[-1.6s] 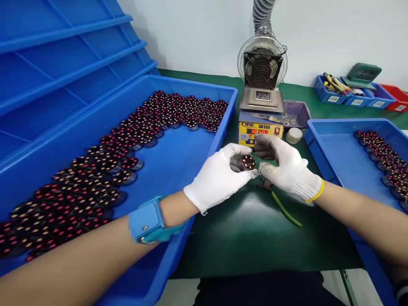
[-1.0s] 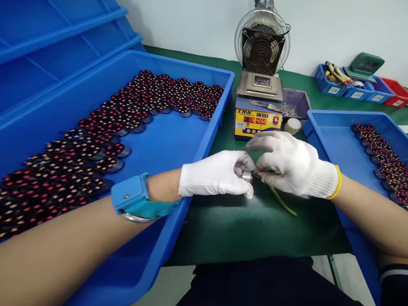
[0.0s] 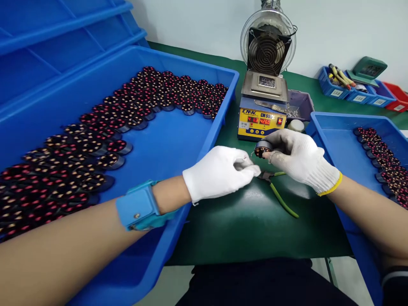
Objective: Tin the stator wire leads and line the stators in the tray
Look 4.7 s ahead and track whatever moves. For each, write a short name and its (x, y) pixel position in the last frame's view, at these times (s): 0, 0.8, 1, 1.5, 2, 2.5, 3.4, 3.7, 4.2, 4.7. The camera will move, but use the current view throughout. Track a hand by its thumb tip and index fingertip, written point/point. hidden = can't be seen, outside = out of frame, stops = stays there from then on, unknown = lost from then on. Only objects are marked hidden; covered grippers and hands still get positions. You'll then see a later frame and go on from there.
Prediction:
round black stator with copper coils: (263, 150) (257, 146) (262, 136) (261, 135) (256, 141) (258, 140) (273, 67) (272, 68) (250, 95) (249, 130)
left hand: (258, 167)/(247, 175) (253, 141)/(241, 159) (248, 138)/(244, 149) (263, 145)/(250, 156) (237, 117)/(240, 141) (254, 146)/(249, 156) (265, 183)/(250, 190) (265, 183)/(253, 189) (257, 139)/(246, 125) (249, 137)/(247, 127)
right hand: (265, 155)/(262, 147) (257, 146)/(260, 143) (263, 136)/(264, 140) (262, 135)/(261, 133) (255, 143)/(260, 139) (257, 145)/(260, 138) (272, 70)/(276, 65) (270, 73)/(273, 66) (248, 95)/(253, 93) (246, 128)/(249, 132)

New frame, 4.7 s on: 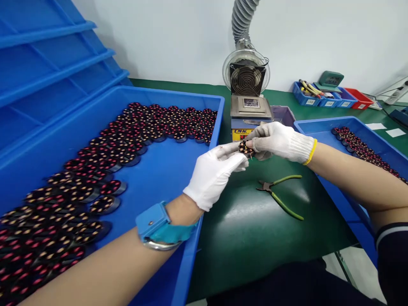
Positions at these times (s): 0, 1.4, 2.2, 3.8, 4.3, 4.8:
round black stator with copper coils: (246, 148) (265, 82) (260, 95) (364, 155) hidden hidden
round black stator with copper coils: (94, 230) (94, 230) (94, 230) hidden hidden (122, 224)
left hand: (248, 154)/(243, 145) (258, 159)/(251, 154) (258, 159)/(252, 154) unknown
right hand: (244, 147)/(246, 149) (263, 91)/(262, 85) (259, 95)/(261, 95) (358, 153)/(360, 151) unknown

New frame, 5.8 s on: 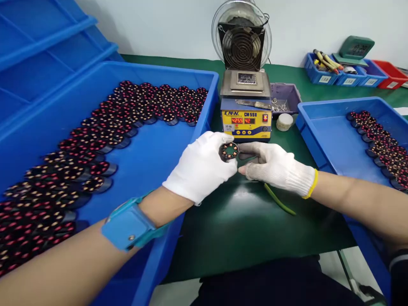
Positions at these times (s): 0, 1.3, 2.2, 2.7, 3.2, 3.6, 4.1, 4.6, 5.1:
round black stator with copper coils: (228, 152) (242, 151) (246, 146) (247, 147) (262, 74) (247, 43) (243, 49) (217, 102) (218, 117)
left hand: (231, 157)/(232, 140) (203, 119)/(210, 145) (217, 128)/(223, 149) (223, 131)/(230, 158) (256, 164)/(246, 179) (251, 173)/(233, 187) (252, 172)/(238, 184) (231, 138)/(223, 128) (226, 133)/(222, 139)
right hand: (239, 171)/(233, 152) (242, 153)/(242, 138) (243, 148)/(244, 133) (243, 148)/(243, 132) (266, 80)/(261, 58) (255, 67)/(250, 54) (254, 69)/(248, 56) (230, 104)/(224, 87) (231, 116)/(224, 102)

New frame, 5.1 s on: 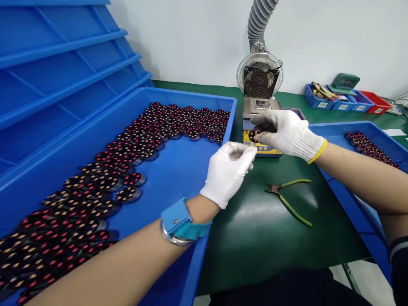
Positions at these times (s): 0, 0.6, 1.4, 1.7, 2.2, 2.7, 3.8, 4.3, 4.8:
round black stator with copper coils: (255, 136) (266, 87) (250, 141) (257, 141) (273, 97) (272, 100) (348, 140) hidden hidden
round black stator with copper coils: (128, 195) (128, 195) (128, 195) (128, 195) (128, 195) (128, 195) hidden hidden (139, 194)
left hand: (257, 148)/(250, 153) (265, 156)/(257, 154) (259, 152)/(253, 147) (254, 153)/(251, 146) (262, 156)/(257, 151) (263, 157)/(257, 152) (265, 158)/(259, 152) (225, 133)/(214, 123) (145, 207)/(135, 202)
right hand: (257, 135)/(250, 124) (276, 97)/(267, 92) (251, 137)/(247, 123) (259, 137)/(254, 134) (276, 94)/(276, 99) (274, 98)/(275, 98) (345, 141)/(344, 144) unknown

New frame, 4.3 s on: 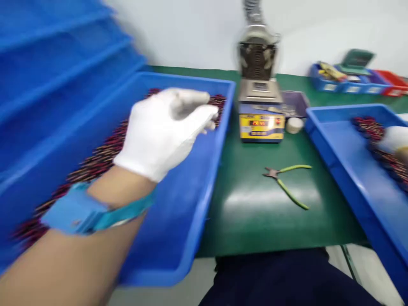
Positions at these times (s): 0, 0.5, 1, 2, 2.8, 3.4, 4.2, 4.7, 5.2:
round black stator with copper coils: hidden (135, 177) (159, 183) (248, 151) (251, 146) (252, 141) (258, 134) (258, 134) (271, 79)
left hand: (211, 112)/(202, 103) (146, 187)/(138, 183) (166, 187)/(161, 188) (241, 155)/(248, 137) (244, 140)/(232, 150) (248, 137)/(234, 155) (239, 136)/(240, 148) (229, 123)/(237, 138) (253, 140)/(247, 154)

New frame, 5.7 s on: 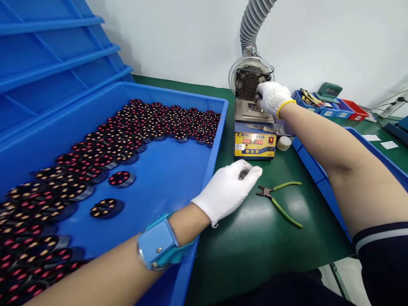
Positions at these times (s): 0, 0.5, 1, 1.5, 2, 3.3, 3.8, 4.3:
round black stator with copper coils: (259, 96) (260, 92) (241, 142) (259, 116) (264, 103) (319, 118) hidden hidden
left hand: (263, 168)/(253, 180) (263, 168)/(254, 178) (244, 154)/(238, 150) (250, 156)/(246, 155) (254, 157)/(249, 159) unknown
right hand: (262, 100)/(260, 96) (261, 97)/(261, 93) (239, 145)/(236, 131) (258, 118)/(255, 115) (263, 98)/(267, 95) (319, 119)/(313, 122) unknown

